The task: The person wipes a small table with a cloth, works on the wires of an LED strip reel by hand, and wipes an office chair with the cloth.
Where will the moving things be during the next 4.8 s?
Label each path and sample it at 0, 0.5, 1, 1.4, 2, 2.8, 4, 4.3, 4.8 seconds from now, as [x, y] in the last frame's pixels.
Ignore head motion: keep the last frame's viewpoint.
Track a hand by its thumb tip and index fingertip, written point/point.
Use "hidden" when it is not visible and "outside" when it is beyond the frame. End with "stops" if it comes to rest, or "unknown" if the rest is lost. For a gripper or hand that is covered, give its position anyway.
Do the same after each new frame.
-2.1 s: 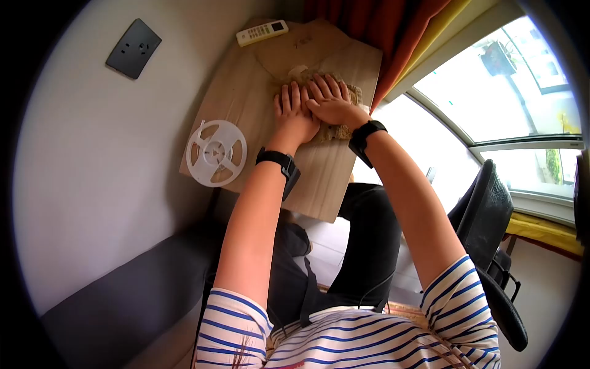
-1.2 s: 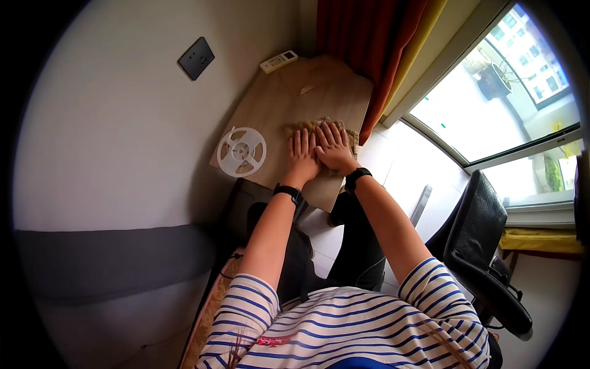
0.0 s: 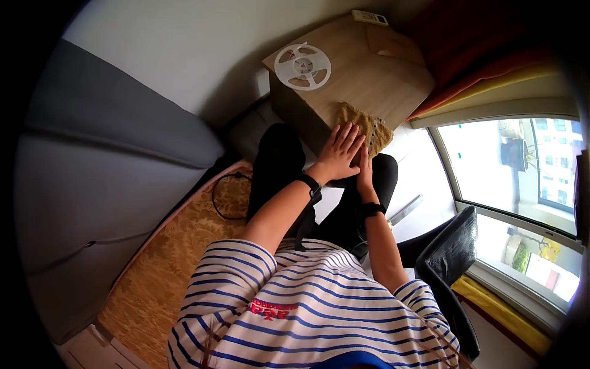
mustard yellow cloth: [363, 131] [362, 130] [359, 131] [359, 131] [360, 149] [385, 147] [368, 96] [367, 96] hidden
left hand: [357, 166]/[363, 135] [355, 166]/[363, 136] [348, 159]/[357, 136] [348, 158]/[357, 135] [353, 170]/[353, 146] [364, 133]/[362, 117] [364, 120]/[358, 96] [362, 119]/[359, 97] [317, 90]/[315, 72]

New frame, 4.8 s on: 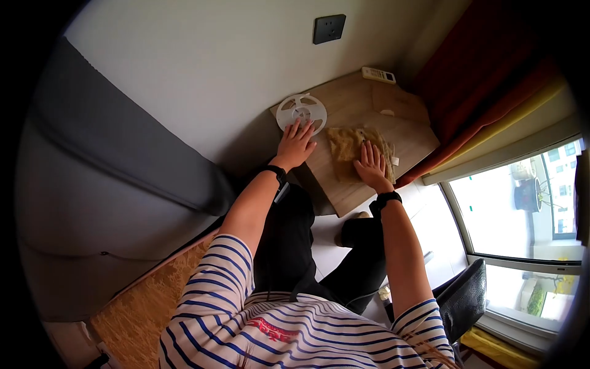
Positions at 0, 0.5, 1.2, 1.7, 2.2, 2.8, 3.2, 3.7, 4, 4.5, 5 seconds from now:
mustard yellow cloth: hidden hidden hidden hidden hidden hidden hidden [361, 154] [362, 163] [346, 192] [114, 203]
left hand: [313, 144]/[312, 126] [312, 139]/[313, 123] [316, 129]/[314, 116] [316, 129]/[315, 117] [316, 128]/[315, 114] [316, 128]/[310, 111] [315, 128]/[310, 111] [332, 144]/[332, 125] [345, 177]/[343, 159] [342, 205]/[344, 193] [154, 224]/[119, 222]

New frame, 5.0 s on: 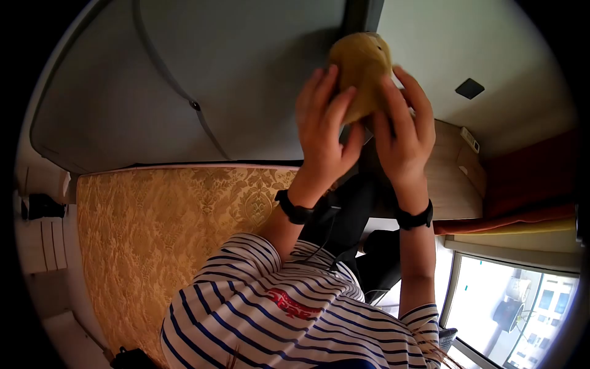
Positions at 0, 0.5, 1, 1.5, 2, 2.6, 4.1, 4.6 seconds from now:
mustard yellow cloth: [360, 74] [333, 101] [308, 150] [333, 167] [352, 183] [369, 196] [383, 195] [430, 184]
left hand: [355, 117]/[355, 89] [308, 125]/[312, 109] [208, 111]/[193, 101] [211, 145]/[214, 144] [229, 155]/[245, 148] [231, 154]/[247, 148] [237, 159]/[248, 151] [403, 180]/[406, 183]
right hand: [378, 105]/[380, 77] [329, 117]/[333, 93] [319, 160]/[324, 139] [344, 174]/[351, 155] [366, 194]/[372, 175] [380, 206]/[390, 188] [391, 206]/[402, 191] [427, 202]/[440, 189]

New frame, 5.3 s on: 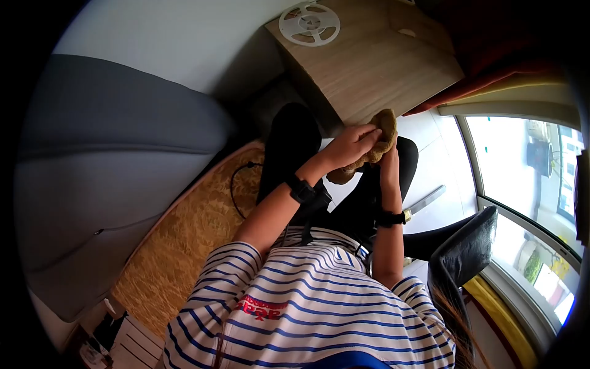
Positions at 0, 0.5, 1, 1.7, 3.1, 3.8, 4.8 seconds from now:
mustard yellow cloth: [376, 141] [384, 133] [372, 100] [368, 92] stops
left hand: [377, 135]/[380, 138] [367, 115]/[370, 117] [354, 105]/[351, 82] [275, 75]/[281, 81] [286, 114]/[285, 112] [268, 107]/[266, 107] [307, 13]/[305, 14]
right hand: [389, 135]/[372, 139] [415, 130]/[402, 134] [354, 89]/[359, 70] [355, 81]/[357, 62] [357, 88]/[358, 67] [355, 80]/[358, 62] [355, 79]/[360, 62]

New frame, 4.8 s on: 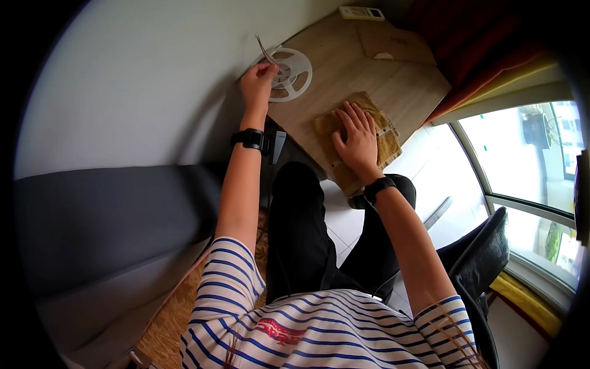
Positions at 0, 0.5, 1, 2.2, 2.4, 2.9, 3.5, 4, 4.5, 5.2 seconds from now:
short red and black wire: [265, 52] [273, 55] [275, 57] [287, 58] [293, 61] [294, 61] [299, 60] [357, 105] [368, 117] [368, 117]
left hand: [274, 65]/[272, 65] [276, 71]/[270, 71] [277, 73]/[271, 73] [279, 75]/[276, 74] [278, 75]/[278, 73] [284, 76]/[280, 74] [282, 70]/[280, 69] [335, 114]/[338, 110] [342, 118]/[343, 111] [341, 116]/[341, 112]

